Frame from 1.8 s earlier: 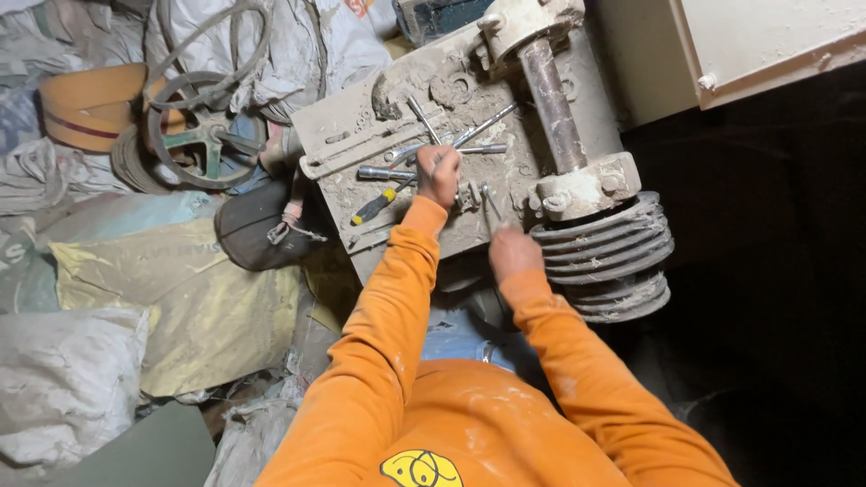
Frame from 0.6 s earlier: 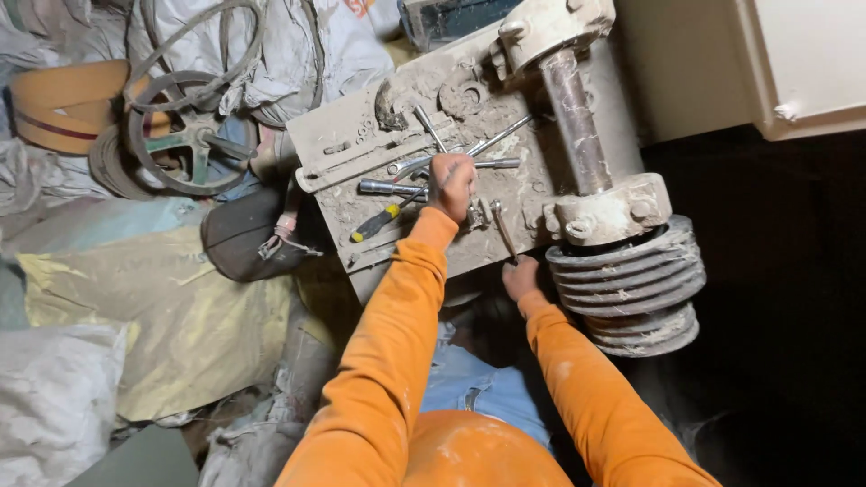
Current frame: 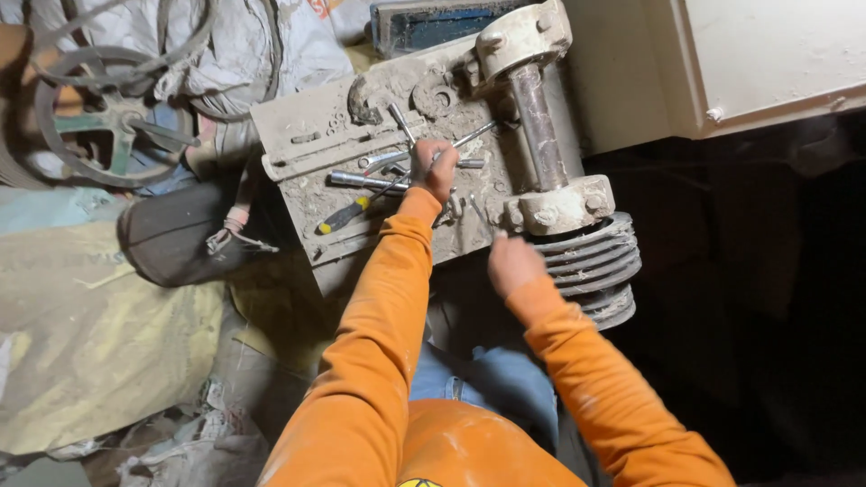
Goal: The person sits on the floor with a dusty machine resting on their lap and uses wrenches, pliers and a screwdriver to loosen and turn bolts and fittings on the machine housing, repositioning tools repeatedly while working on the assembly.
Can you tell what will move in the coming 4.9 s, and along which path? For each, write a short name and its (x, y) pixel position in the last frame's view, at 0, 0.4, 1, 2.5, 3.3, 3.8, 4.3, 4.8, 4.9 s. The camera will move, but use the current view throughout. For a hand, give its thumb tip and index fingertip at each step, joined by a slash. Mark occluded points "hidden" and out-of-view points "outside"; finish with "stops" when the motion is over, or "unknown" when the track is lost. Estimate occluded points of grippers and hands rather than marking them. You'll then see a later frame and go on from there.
green-handled locking pliers: (436, 160) (425, 150) (442, 168) (439, 154) (434, 155) (432, 153) (430, 154) (461, 159) (459, 155)
silver combination wrench: (484, 221) (494, 207) (483, 208) (468, 205) (459, 202) (463, 202) (460, 203) (458, 221) (458, 220)
left hand: (453, 151)/(450, 162) (434, 122)/(430, 147) (456, 167)/(450, 164) (457, 143)/(449, 150) (447, 148)/(444, 151) (447, 152)/(441, 152) (443, 150)/(441, 153) (476, 156)/(468, 154) (474, 154)/(466, 150)
right hand: (501, 247)/(503, 247) (506, 227)/(509, 229) (500, 210)/(501, 213) (504, 193)/(501, 193) (482, 179)/(483, 180) (490, 181)/(491, 182) (490, 198)/(490, 202) (496, 240)/(498, 251) (500, 242)/(502, 247)

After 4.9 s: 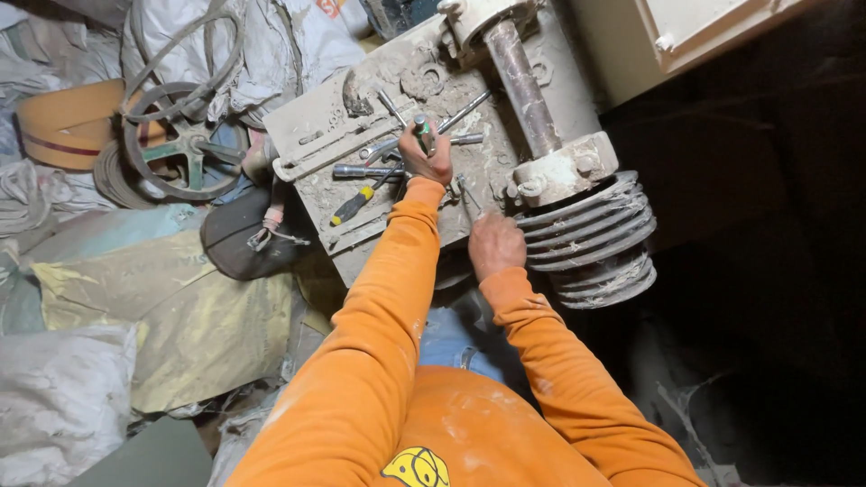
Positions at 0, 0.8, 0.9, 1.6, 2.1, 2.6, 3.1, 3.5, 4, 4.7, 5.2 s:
green-handled locking pliers: (425, 137) (365, 127) (362, 130) (357, 164) (358, 173) (337, 213) (316, 265) (399, 329) (379, 318) (418, 288) (427, 253)
silver combination wrench: (472, 202) (475, 207) (484, 218) (465, 195) (448, 169) (455, 140) (476, 190) stops
left hand: (440, 133)/(433, 130) (380, 128)/(376, 125) (376, 132)/(371, 124) (366, 172)/(369, 157) (370, 183)/(365, 163) (323, 232)/(324, 209) (308, 293)/(314, 260) (402, 359)/(393, 324) (392, 331)/(401, 332) (439, 307)/(459, 289) (438, 247)/(451, 249)
right hand: (485, 221)/(491, 225) (461, 256)/(483, 238) (481, 251)/(506, 234) (476, 217)/(477, 217) (462, 171)/(464, 176) (463, 175)/(470, 167) (435, 245)/(435, 241) (409, 339)/(392, 341) (401, 350)/(403, 353) (438, 314)/(436, 317) (443, 269)/(436, 286)

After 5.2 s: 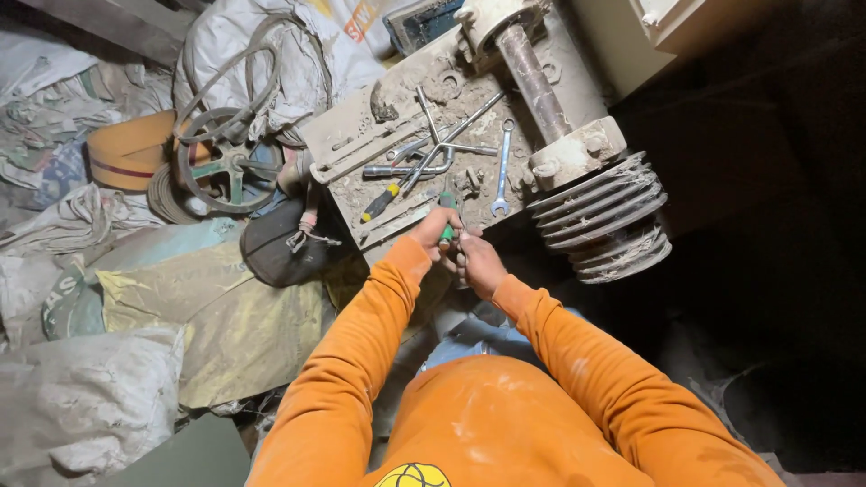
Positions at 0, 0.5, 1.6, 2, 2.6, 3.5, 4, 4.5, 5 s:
green-handled locking pliers: (448, 223) (448, 210) (463, 213) (461, 205) (457, 209) (459, 204) (458, 205) (458, 204) (458, 194)
left hand: (458, 221)/(471, 224) (449, 201)/(461, 215) (490, 217)/(490, 225) (489, 215)/(493, 223) (482, 215)/(483, 229) (483, 216)/(489, 227) (480, 215)/(484, 226) (483, 214)/(482, 224) (474, 204)/(474, 210)
right hand: (463, 234)/(456, 250) (462, 230)/(463, 247) (460, 240)/(469, 255) (467, 252)/(472, 257) (463, 257)/(467, 260) (468, 258)/(471, 258) (462, 252)/(470, 249) (466, 251)/(472, 249) (495, 212)/(488, 231)

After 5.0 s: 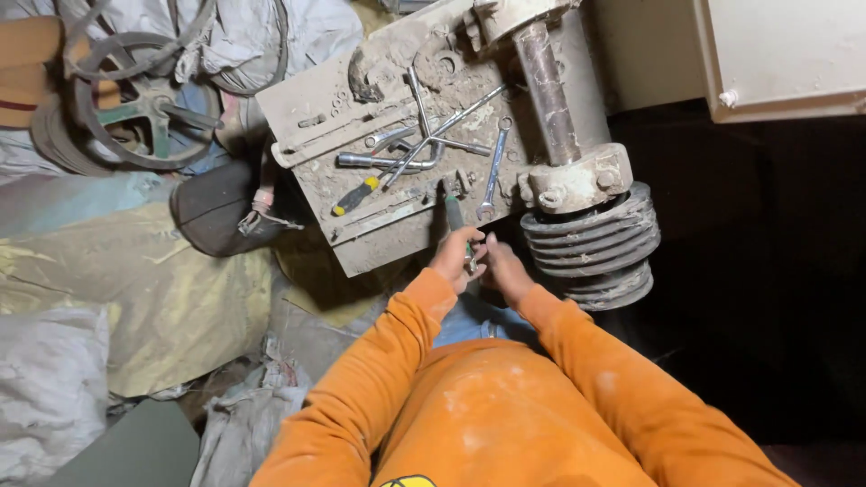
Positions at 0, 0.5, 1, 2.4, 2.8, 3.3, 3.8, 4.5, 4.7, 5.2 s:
green-handled locking pliers: (455, 219) (455, 231) (455, 228) (452, 267) (444, 259) (449, 250) (453, 248) (453, 245) (456, 249) (468, 247)
silver combination wrench: (495, 168) (493, 175) (491, 201) (479, 200) (483, 198) (479, 204) (485, 211) (486, 201) (488, 205) (497, 216)
left hand: (473, 233)/(472, 238) (479, 251)/(479, 261) (484, 249)/(465, 240) (483, 294)/(441, 271) (489, 292)/(468, 303) (484, 284)/(473, 294) (489, 287)/(475, 298) (493, 283)/(480, 293) (496, 289)/(477, 296) (491, 325)/(491, 310)
right hand: (490, 236)/(479, 251) (488, 211)/(494, 209) (475, 236)/(482, 234) (503, 195)/(508, 192) (503, 189)/(508, 188) (499, 199)/(500, 195) (504, 207)/(504, 202) (511, 197)/(511, 193) (509, 208)/(511, 200) (512, 238)/(513, 239)

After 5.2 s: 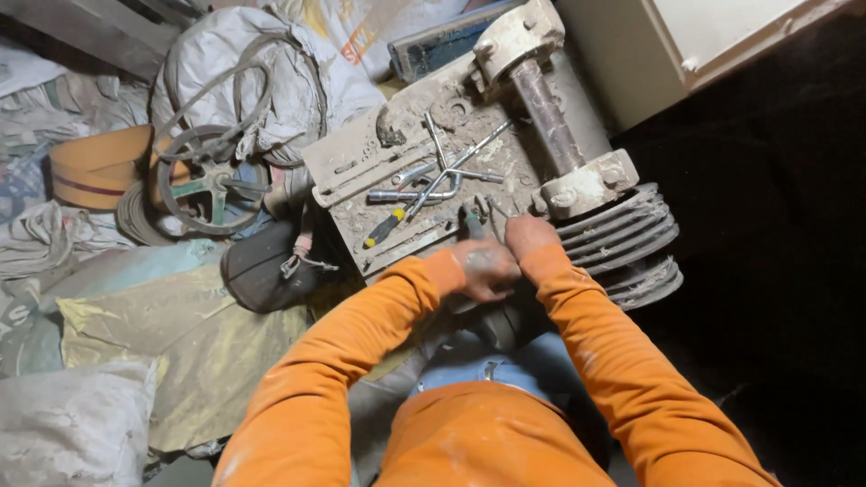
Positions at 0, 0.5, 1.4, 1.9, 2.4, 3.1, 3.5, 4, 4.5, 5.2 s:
green-handled locking pliers: (474, 229) (482, 193) (460, 222) (458, 220) (463, 220) (460, 221) (459, 219) (463, 220) stops
silver combination wrench: (501, 214) (508, 223) (491, 219) (491, 196) (485, 199) (492, 195) (491, 197) (496, 204) (494, 212) (495, 219)
left hand: (501, 301)/(499, 286) (513, 191)/(497, 205) (511, 253)/(508, 251) (504, 247)/(497, 257) (508, 253)/(495, 263) (510, 247)/(500, 257) (510, 249)/(500, 258) (507, 261)/(496, 262) stops
right hand: (517, 232)/(518, 236) (520, 237)/(525, 245) (504, 255)/(508, 261) (510, 202)/(514, 203) (501, 197)/(502, 195) (511, 179)/(516, 181) (511, 196)/(512, 195) (513, 213)/(514, 216) (516, 228)/(519, 232) (509, 248)/(516, 248)

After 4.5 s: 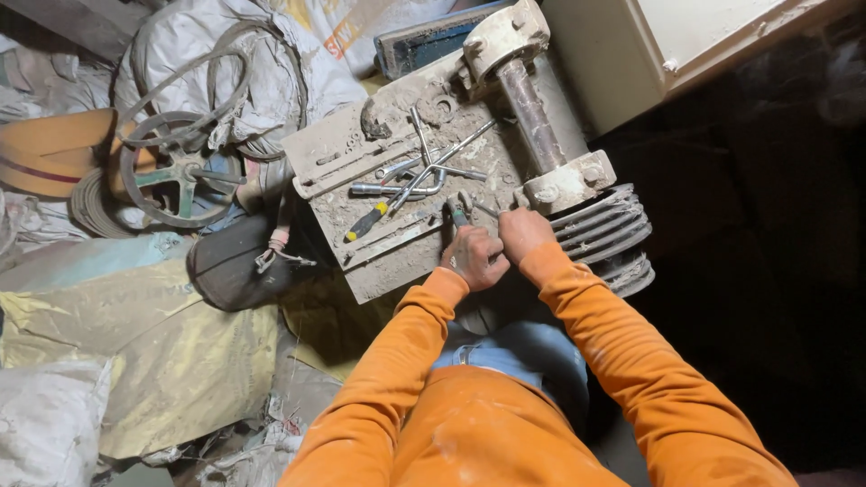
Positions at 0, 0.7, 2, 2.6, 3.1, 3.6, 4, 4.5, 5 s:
silver combination wrench: (489, 211) (488, 218) (475, 231) (470, 226) (474, 225) (469, 235) (467, 229) (468, 235) (466, 190)
left hand: (503, 256)/(490, 258) (502, 259)/(490, 259) (465, 173)/(446, 196) (461, 177)/(441, 196) (466, 181)/(447, 201) (456, 185)/(435, 200) stops
right hand: (509, 226)/(512, 231) (502, 246)/(508, 247) (490, 248)/(492, 248) (490, 252)/(494, 250) (486, 248)/(486, 248) (490, 258)/(490, 259) (477, 243)/(480, 249) (490, 256)/(490, 253) (484, 172)/(484, 173)

